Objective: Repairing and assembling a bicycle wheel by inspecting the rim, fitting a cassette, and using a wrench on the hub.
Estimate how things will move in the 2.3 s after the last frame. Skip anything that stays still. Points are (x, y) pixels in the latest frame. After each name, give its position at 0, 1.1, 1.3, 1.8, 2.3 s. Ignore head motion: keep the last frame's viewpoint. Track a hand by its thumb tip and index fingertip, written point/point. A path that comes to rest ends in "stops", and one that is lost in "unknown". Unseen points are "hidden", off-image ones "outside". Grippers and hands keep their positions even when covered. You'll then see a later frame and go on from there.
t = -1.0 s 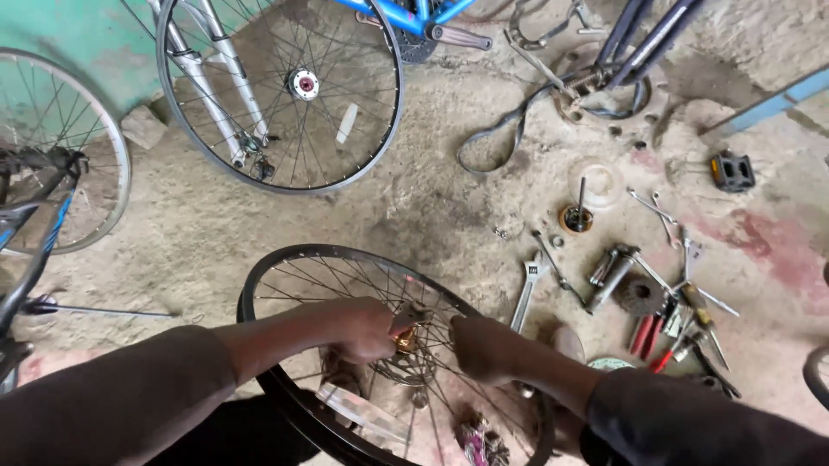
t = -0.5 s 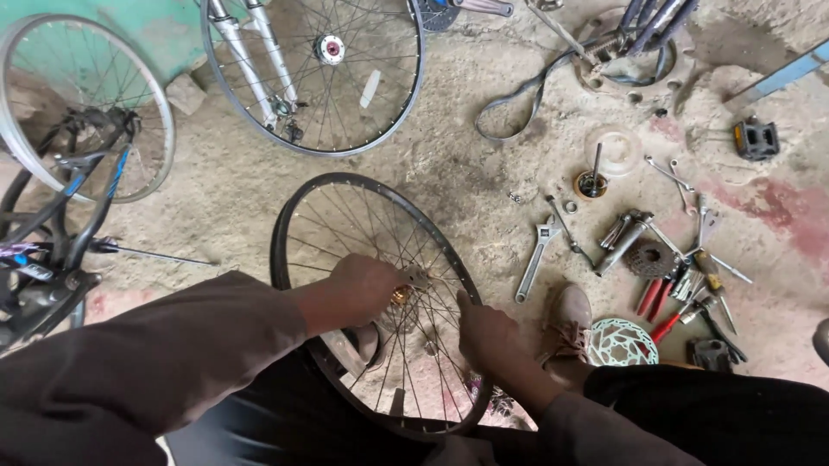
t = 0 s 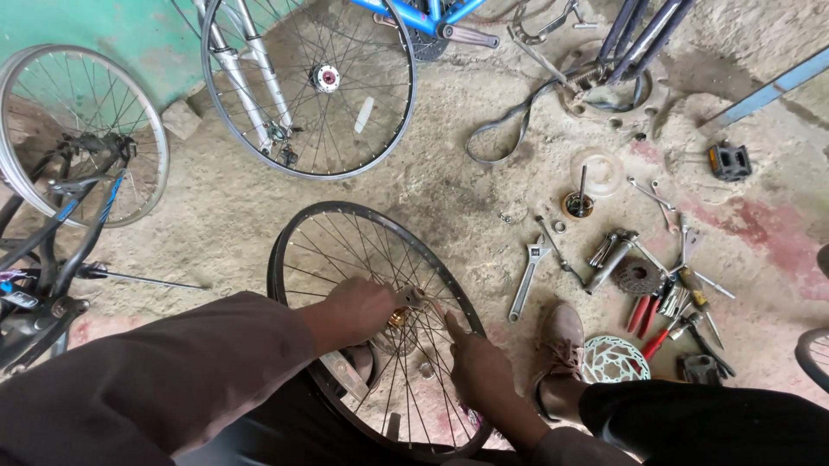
black-rimmed bicycle wheel with gold hub: (386, 326) (389, 323) (389, 324) (383, 328) (379, 307)
small silver spanner: (438, 309) (439, 304) (439, 304) (436, 305) (420, 254)
left hand: (377, 311)/(387, 305) (379, 297)/(372, 280) (364, 307)/(365, 305) (377, 306)/(358, 314) (370, 295)/(404, 288)
right hand: (456, 352)/(450, 315) (459, 340)/(451, 307) (459, 339)/(450, 307) (457, 332)/(451, 307) (436, 253)/(421, 239)

